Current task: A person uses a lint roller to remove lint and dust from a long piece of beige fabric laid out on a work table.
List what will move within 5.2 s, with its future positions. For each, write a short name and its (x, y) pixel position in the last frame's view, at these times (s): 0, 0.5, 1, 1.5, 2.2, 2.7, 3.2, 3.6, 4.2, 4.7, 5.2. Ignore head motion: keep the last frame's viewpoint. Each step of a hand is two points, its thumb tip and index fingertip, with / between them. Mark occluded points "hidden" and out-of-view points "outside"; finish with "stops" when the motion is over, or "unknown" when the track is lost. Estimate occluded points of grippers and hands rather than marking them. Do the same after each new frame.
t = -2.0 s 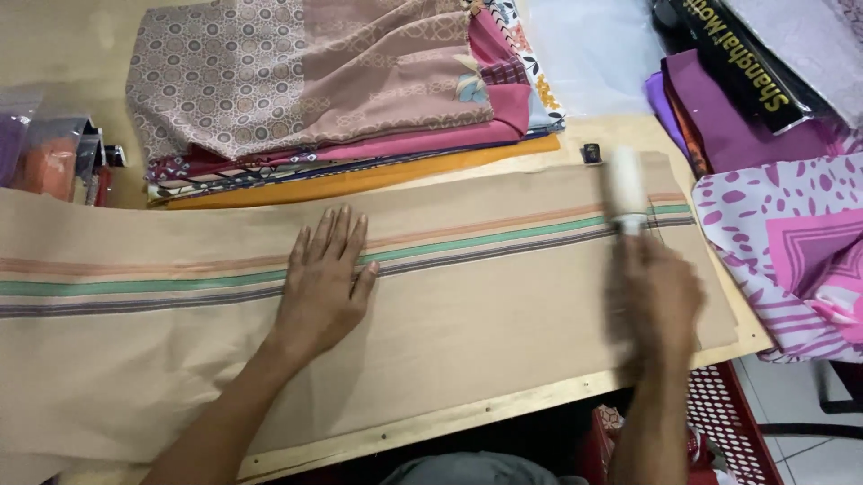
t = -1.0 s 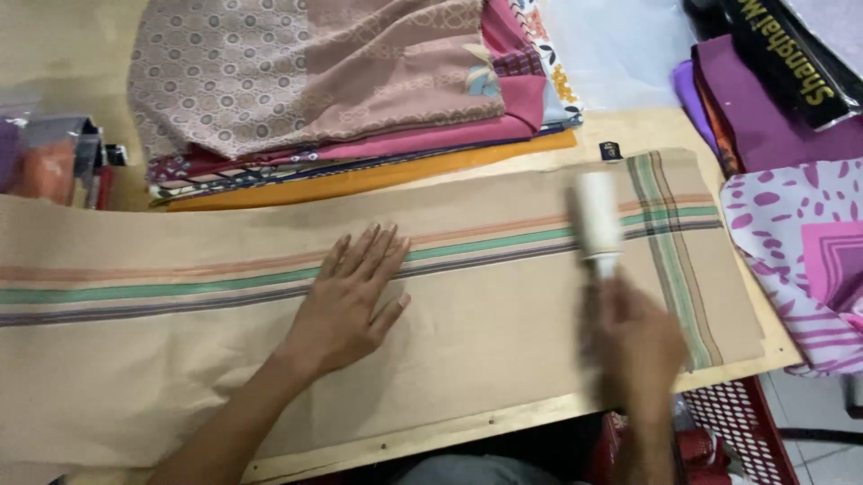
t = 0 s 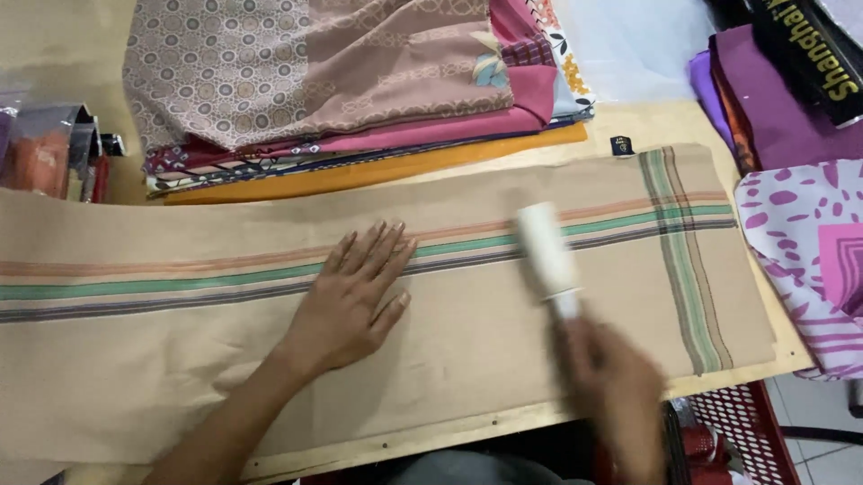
white lint roller: (552, 264) (594, 279) (612, 284) (600, 295) (772, 310) (432, 365) (768, 295) (455, 407) (773, 312) (489, 363) (760, 281)
left hand: (405, 296)/(413, 238) (392, 274)/(405, 233) (392, 276)/(402, 233) (394, 277)/(397, 230) (385, 271)/(387, 224) (422, 347)/(448, 282) (429, 322)/(435, 261) (414, 295)/(418, 244) stops
right hand: (569, 330)/(569, 319) (601, 358)/(605, 364) (622, 352)/(624, 343) (613, 373)/(619, 399) (756, 360)/(773, 359) (475, 427)/(470, 392) (752, 344)/(768, 338) (520, 453)/(521, 444) (754, 370)/(772, 357) (544, 439)/(540, 411) (735, 360)/(751, 345)

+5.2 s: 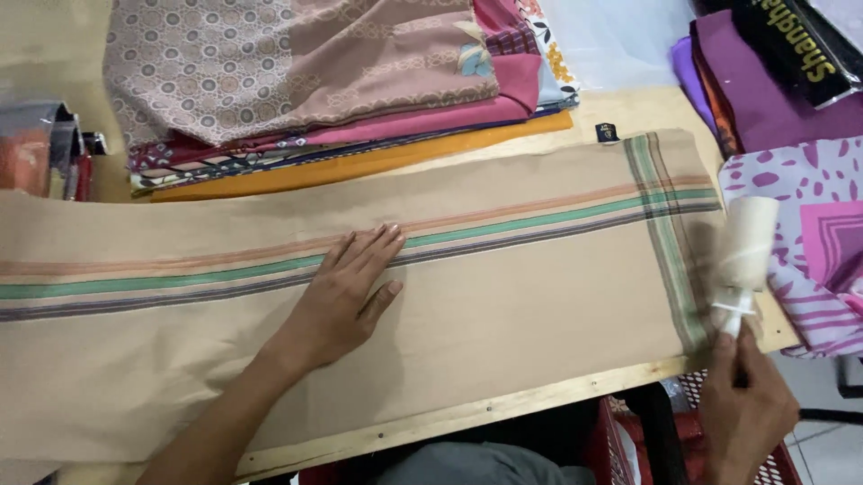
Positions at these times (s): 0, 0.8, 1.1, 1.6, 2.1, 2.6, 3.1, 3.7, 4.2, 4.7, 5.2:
white lint roller: (744, 260) (679, 279) (668, 287) (580, 308) (602, 260) (548, 202) (556, 184) (452, 185) (635, 179) (454, 224) (654, 192)
left hand: (399, 285)/(405, 235) (432, 334)/(439, 267) (427, 317)/(434, 262) (397, 286)/(400, 232) (388, 273)/(387, 224) (363, 247)/(345, 210) (322, 231)/(298, 184) (347, 239)/(335, 196) (350, 245)/(331, 196) (350, 248)/(349, 199) (345, 247)/(346, 201)
right hand: (721, 338)/(737, 324) (678, 339)/(687, 325) (671, 356)/(678, 349) (601, 376)/(601, 385) (609, 332)/(605, 341) (562, 264)/(561, 264) (551, 267)/(551, 258) (466, 257)/(470, 258) (625, 229)/(621, 258) (473, 283)/(483, 301) (638, 252)/(647, 249)

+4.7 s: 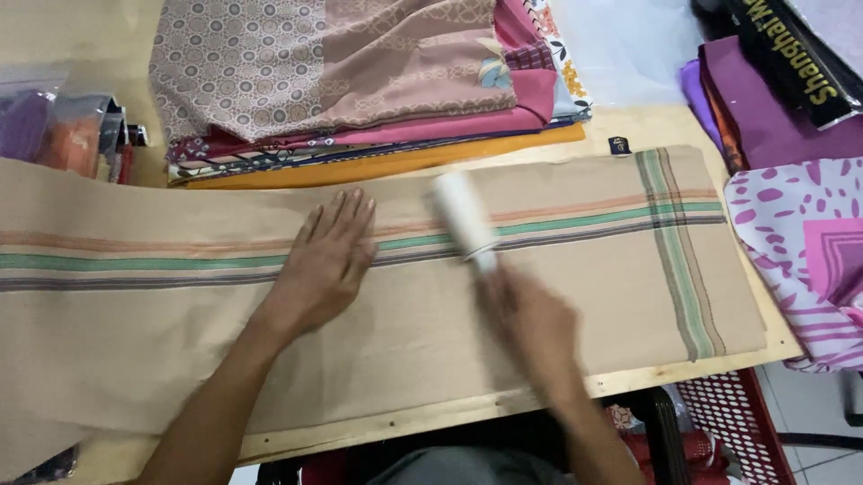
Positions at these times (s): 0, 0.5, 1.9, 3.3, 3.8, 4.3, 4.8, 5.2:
white lint roller: (469, 225) (662, 202) (419, 319) (495, 324) (735, 293) (443, 329) (751, 283) (386, 362)
left hand: (371, 242)/(371, 197) (367, 240)/(369, 199) (339, 215)/(353, 186) (404, 272)/(416, 225) (418, 287)/(424, 234) (376, 248)/(369, 190) (407, 275)/(406, 221) (326, 207)/(363, 191)
right hand: (486, 282)/(494, 301) (645, 258)/(655, 257) (459, 383)/(458, 373) (519, 391)/(539, 401) (715, 346)/(729, 338) (479, 391)/(485, 393) (736, 336)/(751, 330) (437, 415)/(432, 379)

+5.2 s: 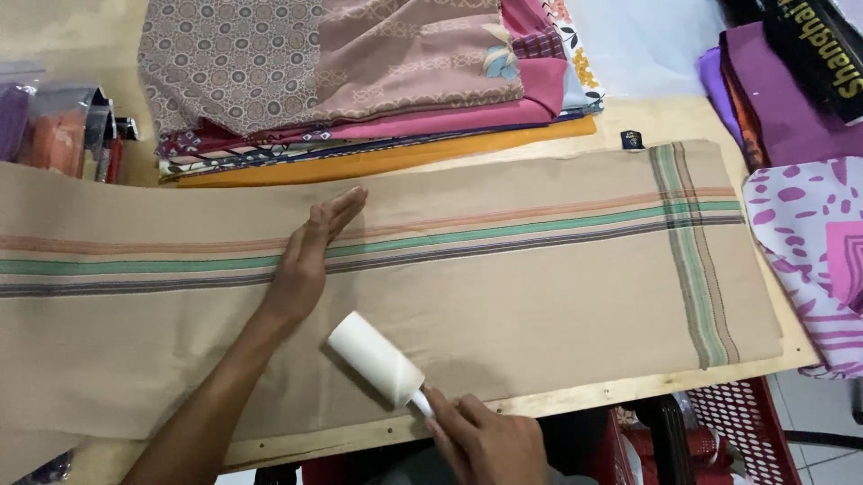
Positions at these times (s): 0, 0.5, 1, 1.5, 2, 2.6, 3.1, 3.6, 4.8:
white lint roller: (386, 368) (760, 278) (338, 369) (675, 262) (495, 342) (772, 318) (483, 346) (759, 304) (764, 285)
left hand: (322, 211)/(362, 191) (399, 275)/(402, 219) (295, 204)/(304, 163) (407, 279)/(411, 224) (403, 273)/(406, 220) (404, 275)/(407, 221) (439, 346)/(462, 268) (432, 314)/(443, 256) (395, 264)/(398, 219)
right hand: (437, 423)/(433, 386) (743, 323)/(754, 322) (391, 421)/(405, 408) (664, 319)/(670, 314) (532, 412)/(535, 392) (754, 368)/(767, 364) (513, 419)/(512, 382) (739, 355)/(758, 353) (744, 340)/(761, 331)

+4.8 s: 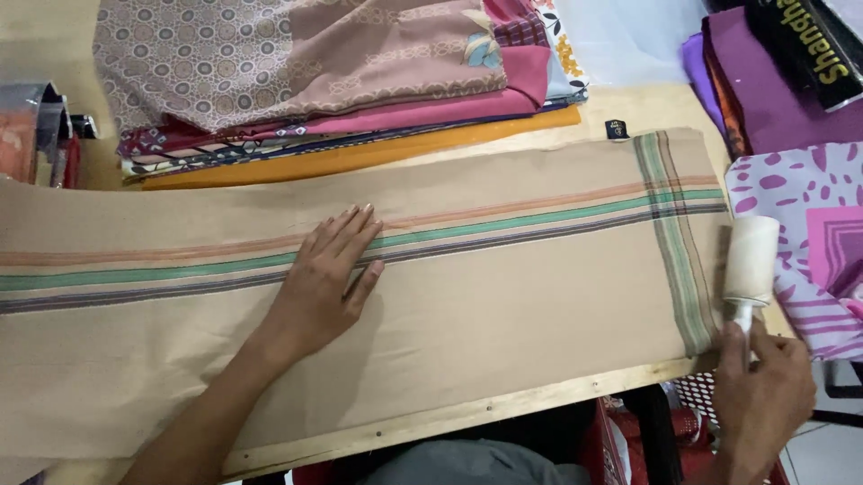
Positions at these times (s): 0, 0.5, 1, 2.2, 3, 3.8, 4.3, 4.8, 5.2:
white lint roller: (748, 275) (471, 352) (752, 282) (468, 266) (674, 200) (713, 234) (414, 353) (697, 253) (573, 306)
left hand: (380, 268)/(382, 221) (384, 272)/(385, 223) (384, 274)/(386, 222) (354, 243)/(354, 207) (384, 269)/(386, 220) (393, 276)/(399, 225) (342, 237)/(363, 208) (397, 288)/(397, 227) (399, 285)/(396, 224)
right hand: (729, 330)/(745, 320) (513, 423)/(518, 405) (730, 340)/(742, 336) (492, 343)/(498, 346) (666, 267)/(673, 271) (699, 289)/(712, 281) (468, 411)/(470, 389) (684, 309)/(687, 317) (600, 377)/(608, 395)

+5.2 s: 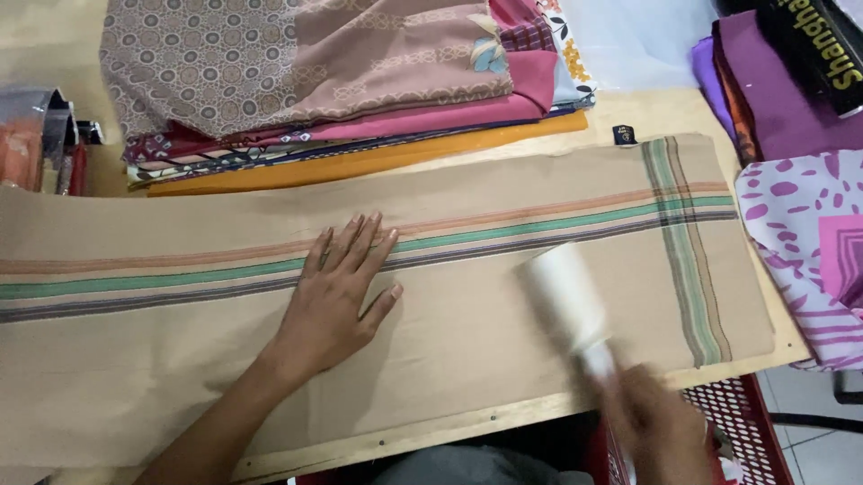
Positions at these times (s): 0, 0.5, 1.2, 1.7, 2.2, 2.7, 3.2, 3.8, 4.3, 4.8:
white lint roller: (576, 311) (684, 290) (365, 427) (743, 289) (377, 413) (711, 267) (442, 372) (763, 287) (512, 373) (745, 308)
left hand: (399, 291)/(397, 230) (398, 290)/(396, 230) (339, 235)/(372, 218) (397, 294)/(392, 229) (323, 238)/(376, 219) (421, 334)/(420, 250) (381, 271)/(387, 226) (416, 317)/(417, 244) (414, 309)/(419, 244) (412, 308)/(418, 245)
right hand: (602, 384)/(610, 402) (688, 357)/(697, 378) (426, 464)/(421, 432) (732, 345)/(743, 341) (476, 420)/(487, 405) (694, 326)/(700, 350) (502, 396)/(514, 388) (740, 337)/(745, 341) (559, 440)/(553, 406) (729, 367)/(732, 378)

